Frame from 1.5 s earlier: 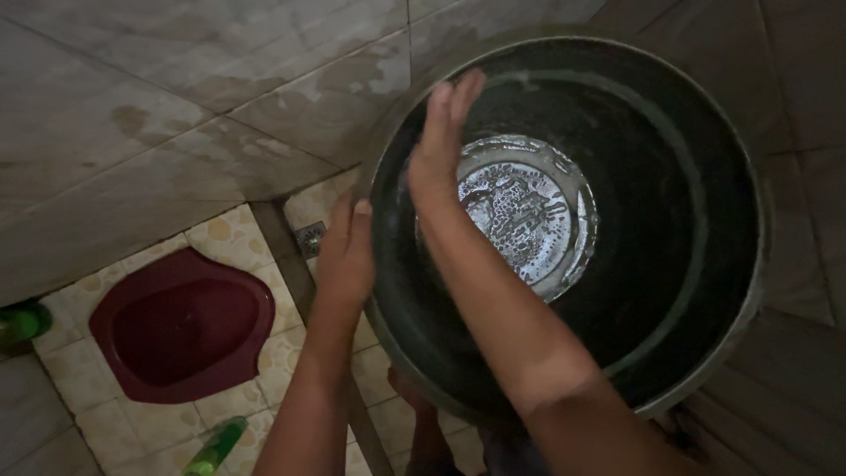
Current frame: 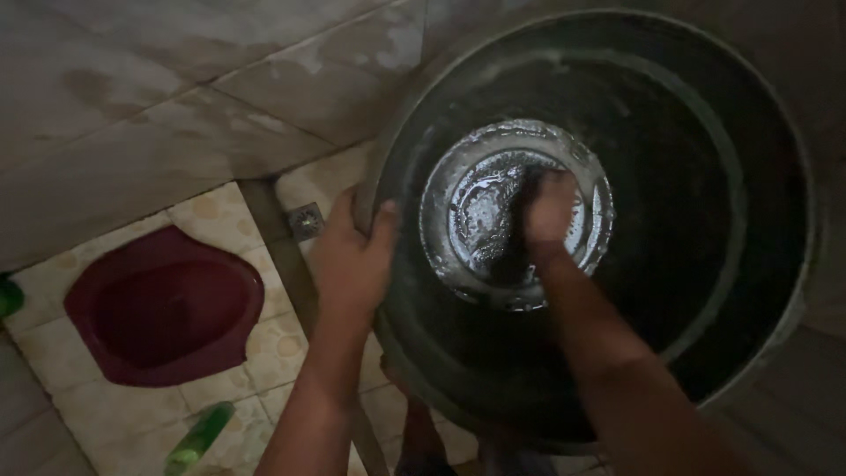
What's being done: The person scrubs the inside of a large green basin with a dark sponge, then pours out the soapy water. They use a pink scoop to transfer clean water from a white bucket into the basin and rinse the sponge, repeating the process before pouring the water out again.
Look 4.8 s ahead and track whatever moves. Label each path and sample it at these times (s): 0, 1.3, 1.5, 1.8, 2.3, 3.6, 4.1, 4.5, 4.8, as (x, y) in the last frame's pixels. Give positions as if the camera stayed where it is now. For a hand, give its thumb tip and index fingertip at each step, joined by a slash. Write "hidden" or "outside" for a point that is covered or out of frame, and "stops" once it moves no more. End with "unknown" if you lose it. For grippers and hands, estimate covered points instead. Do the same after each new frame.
dark sponge: (527, 196) (446, 251) (441, 251) (473, 152) (456, 170) (427, 223) (432, 233) (481, 147) (459, 163)
right hand: (543, 184)/(545, 170) (454, 266)/(449, 250) (441, 261)/(440, 255) (481, 149)/(489, 137) (472, 174)/(471, 161) (434, 230)/(423, 212) (437, 247)/(429, 229) (484, 136)/(500, 126) (471, 165)/(467, 136)

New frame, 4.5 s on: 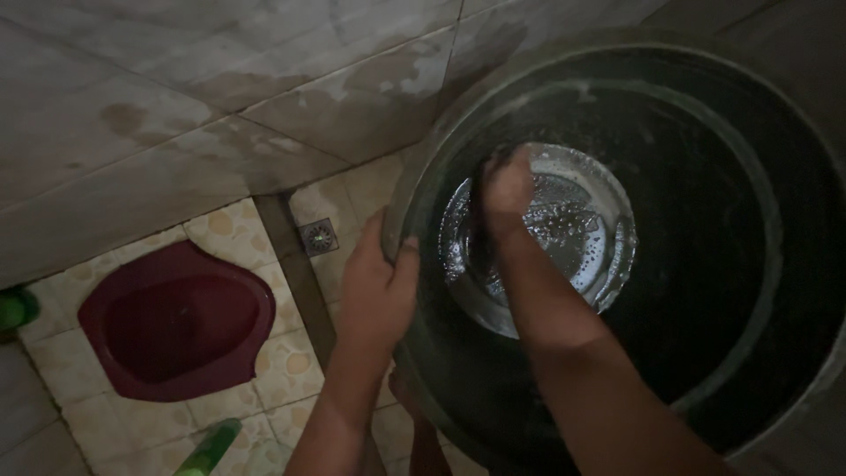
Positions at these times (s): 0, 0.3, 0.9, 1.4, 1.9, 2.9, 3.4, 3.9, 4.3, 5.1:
dark sponge: (493, 168) (470, 182) (449, 276) (495, 166) (459, 193) (498, 172) (484, 180) (456, 287) (449, 227) (508, 221)
right hand: (497, 157)/(513, 148) (483, 185)/(479, 156) (470, 303)/(448, 285) (503, 165)/(505, 150) (471, 196)/(460, 175) (514, 173)/(516, 163) (500, 181)/(495, 162) (461, 301)/(454, 296) (449, 232)/(444, 222) (520, 217)/(516, 214)

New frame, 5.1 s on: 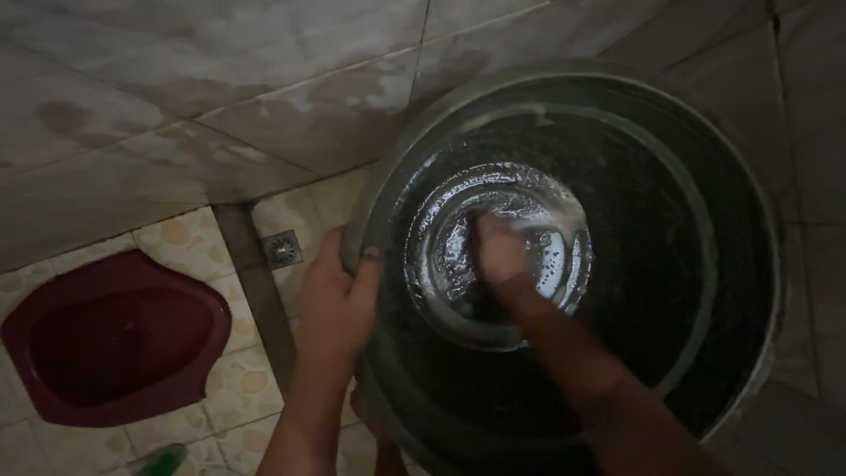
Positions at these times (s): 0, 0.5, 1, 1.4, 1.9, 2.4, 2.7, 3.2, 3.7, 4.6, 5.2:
large green basin: (566, 272) (571, 269) (558, 270) (563, 280) (570, 301) (536, 301) (540, 298) (571, 297) (571, 298) (582, 287) (595, 274)
dark sponge: (476, 233) (484, 261) (542, 255) (429, 290) (491, 299) (529, 329) (523, 363) (446, 361) (507, 268) (446, 240) (552, 209)
left hand: (373, 249)/(359, 226) (373, 247)/(363, 225) (368, 252)/(360, 228) (372, 250)/(360, 230) (399, 375)/(346, 338) (379, 400)/(360, 368) (362, 349)/(338, 307) (412, 206)/(380, 176) (395, 241)/(360, 204) (394, 230)/(371, 196) (403, 230)/(376, 195)
right hand: (488, 229)/(484, 226) (486, 271)/(481, 260) (555, 254)/(555, 253) (439, 302)/(432, 294) (502, 320)/(496, 312) (540, 341)/(540, 324) (520, 370)/(521, 355) (445, 360)/(449, 349) (514, 295)/(506, 271) (458, 266)/(450, 245) (562, 210)/(574, 197)

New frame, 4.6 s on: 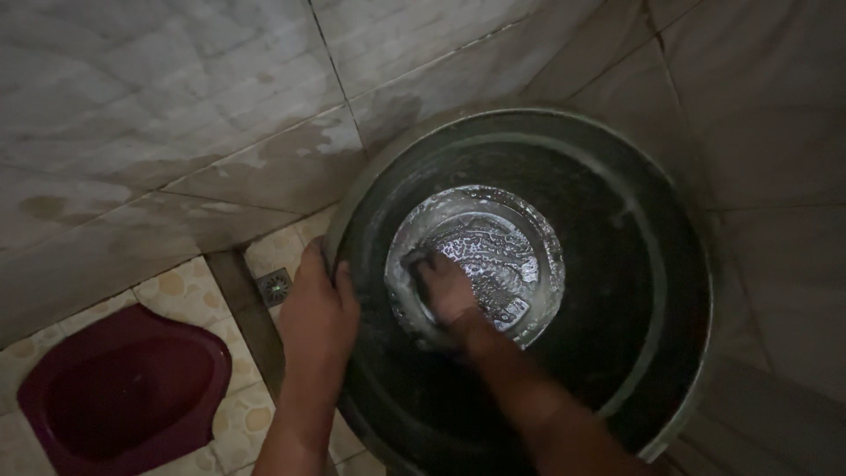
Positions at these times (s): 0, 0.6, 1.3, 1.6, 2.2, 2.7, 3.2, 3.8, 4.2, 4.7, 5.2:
large green basin: (518, 296) (527, 283) (517, 279) (494, 289) (490, 291) (493, 297) (482, 309) (481, 315) stops
dark sponge: (418, 262) (517, 222) (396, 250) (400, 268) (476, 211) (384, 312) (374, 287) (374, 262) (368, 387) (356, 207) (349, 416)
left hand: (343, 262)/(321, 233) (351, 261)/(326, 232) (339, 265)/(314, 237) (313, 288)/(283, 265) (312, 291)/(285, 267) (314, 290)/(288, 266) (289, 287)/(288, 266) (294, 281)/(295, 263) (300, 283)/(306, 263) (288, 296)/(293, 264) (288, 293)/(308, 265)
right hand: (431, 285)/(422, 266) (526, 222)/(537, 209) (404, 258)/(394, 238) (407, 289)/(401, 269) (488, 202)/(490, 183) (386, 318)/(373, 308) (373, 289)/(370, 271) (377, 258)/(372, 252) (389, 417)/(380, 387) (362, 216)/(355, 190) (368, 432)/(358, 397)

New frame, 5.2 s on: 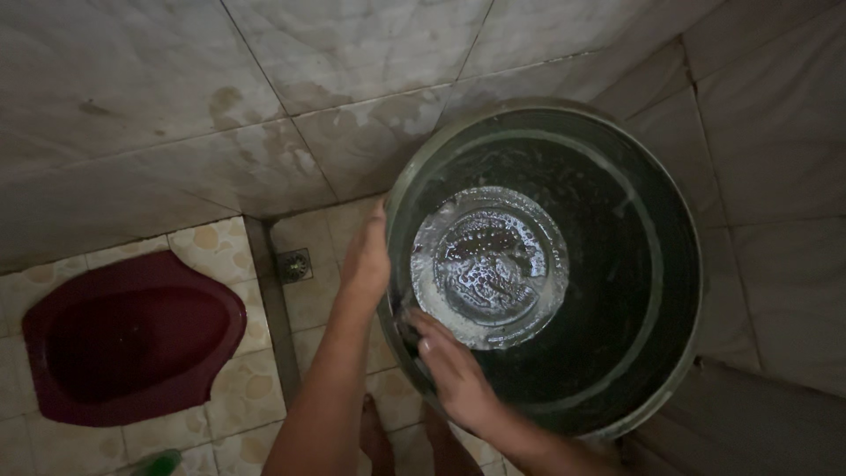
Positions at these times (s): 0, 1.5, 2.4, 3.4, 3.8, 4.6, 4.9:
large green basin: (539, 271) (536, 269) (541, 267) (549, 258) (547, 255) (557, 262) (557, 261)
dark sponge: (410, 331) (405, 321) (417, 344) (439, 363) (449, 372) (443, 183) (414, 231)
left hand: (374, 215)/(385, 202) (382, 214)/(390, 198) (385, 212)/(387, 198) (386, 211)/(391, 194) (390, 210)/(389, 201) (400, 207)/(390, 186) (411, 207)/(390, 192)
right hand: (429, 343)/(416, 319) (418, 338)/(410, 296) (433, 366)/(424, 332) (420, 203)/(424, 175) (458, 409)/(447, 356) (479, 155)/(434, 144) (431, 212)/(415, 208)

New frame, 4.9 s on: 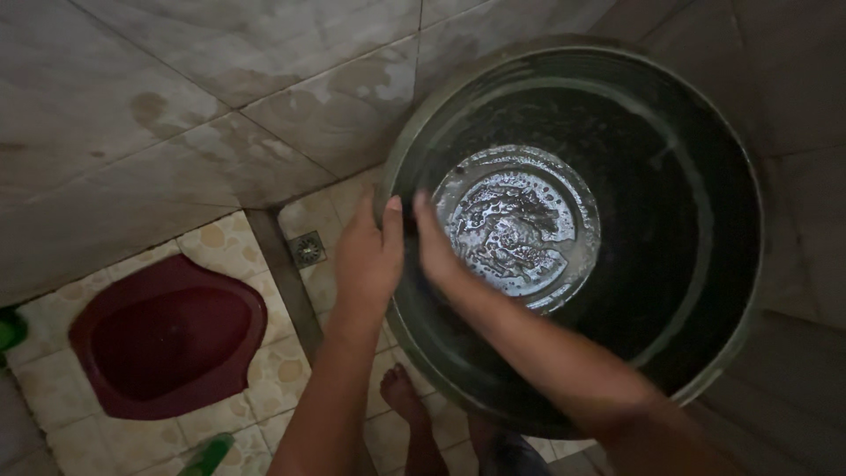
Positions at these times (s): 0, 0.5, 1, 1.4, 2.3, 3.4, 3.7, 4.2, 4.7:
dark sponge: (412, 218) (432, 189) (450, 161) (415, 220) (445, 187) (490, 163) (508, 161) (433, 255) (444, 193)
left hand: (394, 201)/(373, 185) (394, 202)/(375, 193) (399, 218)/(375, 197) stops
right hand: (425, 196)/(412, 191) (458, 319)/(453, 313) (471, 133)/(441, 123) (427, 201)/(405, 199) (448, 174)/(458, 172) (489, 169)/(501, 153) (508, 171)/(520, 152) (441, 273)/(430, 254) (454, 202)/(447, 186)

